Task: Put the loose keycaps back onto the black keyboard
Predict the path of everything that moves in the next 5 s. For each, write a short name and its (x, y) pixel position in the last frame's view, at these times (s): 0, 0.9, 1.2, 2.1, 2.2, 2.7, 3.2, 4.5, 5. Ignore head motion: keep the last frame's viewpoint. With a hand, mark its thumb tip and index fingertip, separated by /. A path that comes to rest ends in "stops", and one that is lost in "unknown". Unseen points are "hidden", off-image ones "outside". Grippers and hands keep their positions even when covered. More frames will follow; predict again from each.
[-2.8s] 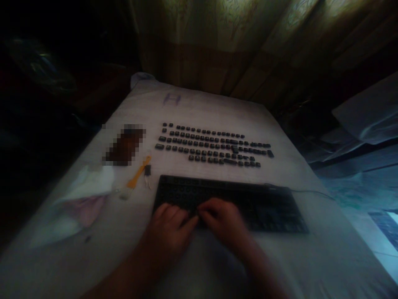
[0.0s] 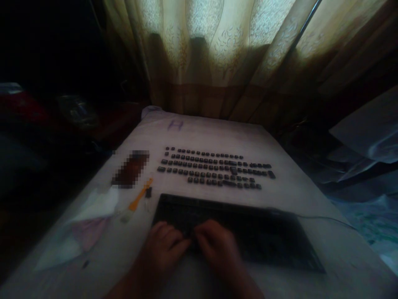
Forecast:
black keyboard: (233, 231) (233, 231) (233, 231) (220, 227) stops
black keycap: (190, 179) (190, 179) (190, 179) (190, 179) (190, 179) (190, 179) (190, 180) (197, 235) (195, 235)
black wire keycap puller: (148, 194) (138, 194) (143, 193) stops
left hand: (183, 246)/(191, 245) (143, 205)/(144, 202) (155, 211)/(159, 202) (147, 208)/(153, 201) (146, 207)/(153, 202) (176, 184)/(181, 181) (188, 183)/(189, 182) (190, 238)/(193, 231) (185, 248)/(191, 243)
right hand: (200, 235)/(192, 236) (204, 229)/(195, 231) (253, 209)/(248, 201) (271, 208)/(274, 202) (272, 208)/(275, 203) (268, 206)/(265, 196) (258, 206)/(257, 199) (204, 240)/(199, 235) (202, 234)/(198, 230)

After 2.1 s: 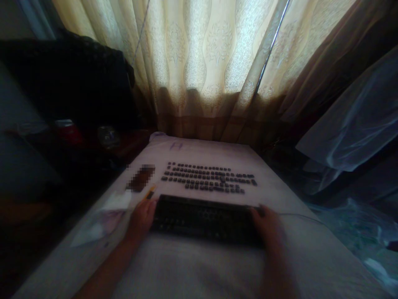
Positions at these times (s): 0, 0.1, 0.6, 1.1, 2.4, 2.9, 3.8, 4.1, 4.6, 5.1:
black keycap: (187, 186) (187, 186) (187, 186) (187, 186) (190, 219) stops
left hand: (154, 202)/(158, 201) (153, 201)/(158, 201) (176, 188)/(180, 186) (186, 189)/(187, 189) (185, 221)/(187, 217) (181, 229)/(186, 229) (182, 230)/(188, 227) (182, 232)/(188, 228) (183, 231)/(189, 228) (185, 230)/(189, 228)
right hand: (252, 207)/(257, 204) (253, 207)/(257, 204) (245, 201)/(245, 197) (237, 201)/(238, 197) (195, 223)/(192, 220) (195, 223)/(192, 220) (193, 225)/(190, 223) (195, 224)/(189, 220) (196, 223)/(189, 223) (195, 224)/(189, 225)

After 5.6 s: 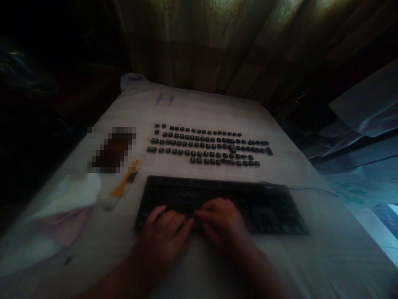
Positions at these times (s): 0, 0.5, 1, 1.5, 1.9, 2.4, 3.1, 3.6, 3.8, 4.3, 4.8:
black keycap: (193, 160) (193, 160) (193, 160) (193, 160) (192, 160) (194, 160) (202, 218) stops
left hand: (190, 234)/(193, 223) (189, 234)/(194, 222) (187, 231)/(194, 221) (179, 226)/(184, 228) (182, 227)/(185, 230) (182, 226)/(186, 229) (194, 239)/(204, 229) (192, 235)/(201, 222) stops
right hand: (201, 217)/(193, 216) (202, 215)/(194, 215) (205, 210)/(194, 209) (199, 161)/(194, 161) (193, 162)/(192, 162) (196, 163)/(193, 161) (206, 219)/(200, 214) stops

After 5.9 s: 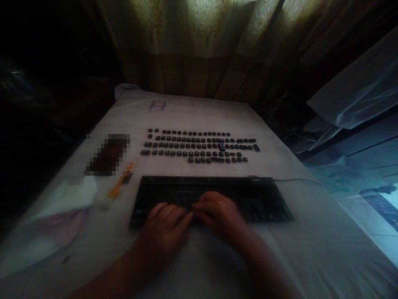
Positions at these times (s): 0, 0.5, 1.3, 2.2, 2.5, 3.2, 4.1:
left hand: (186, 225)/(193, 216) (185, 226)/(192, 216) (184, 226)/(192, 217) (183, 225)/(189, 220) (183, 224)/(190, 219) (176, 221)/(184, 218) (171, 217)/(178, 219)
right hand: (195, 212)/(189, 210) (197, 210)/(190, 209) (201, 204)/(193, 204) (201, 208)/(193, 209) (200, 208)/(194, 210) (200, 200)/(193, 201) (191, 162)/(190, 162)

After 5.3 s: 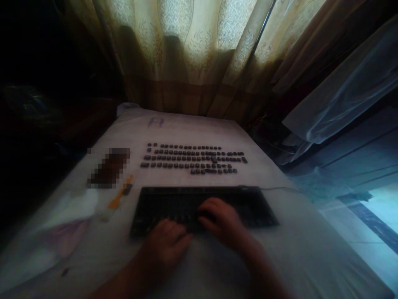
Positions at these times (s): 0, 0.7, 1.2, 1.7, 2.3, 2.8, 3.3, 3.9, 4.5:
left hand: (184, 240)/(192, 236) (193, 233)/(198, 222) (192, 230)/(196, 222) (192, 230)/(196, 222) (194, 230)/(196, 223) (193, 230)/(196, 222) (192, 230)/(197, 222) (188, 227)/(193, 229) (190, 228)/(192, 230)
right hand: (203, 218)/(198, 213) (200, 220)/(194, 216) (201, 219)/(195, 217) (201, 219)/(195, 216) (200, 218)/(195, 219) (202, 215)/(196, 218) (203, 211)/(198, 214) (203, 178)/(199, 178) (193, 173)/(194, 173)

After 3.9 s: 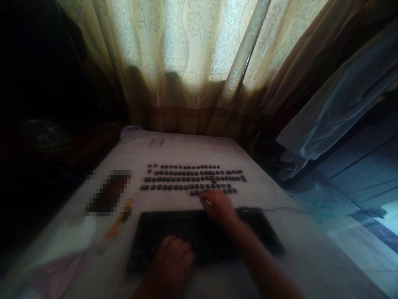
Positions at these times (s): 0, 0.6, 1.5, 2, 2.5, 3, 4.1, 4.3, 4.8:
black keycap: (192, 194) (192, 193) (206, 215) (206, 246) (206, 244) (206, 242) (206, 242) (208, 242) (204, 245)
left hand: (189, 259)/(194, 261) (191, 260)/(193, 262) (192, 259)/(194, 262) (197, 266)/(203, 261) (199, 264)/(206, 253) (201, 263)/(205, 249) (201, 261)/(206, 251) (200, 262)/(206, 254) (199, 261)/(204, 254)
right hand: (203, 201)/(199, 200) (194, 194)/(194, 194) (207, 216)/(205, 213) (210, 246)/(205, 242) (209, 247)/(204, 243) (209, 246)/(203, 243) (211, 245)/(204, 242) (213, 242)/(207, 240) (209, 249)/(203, 245)

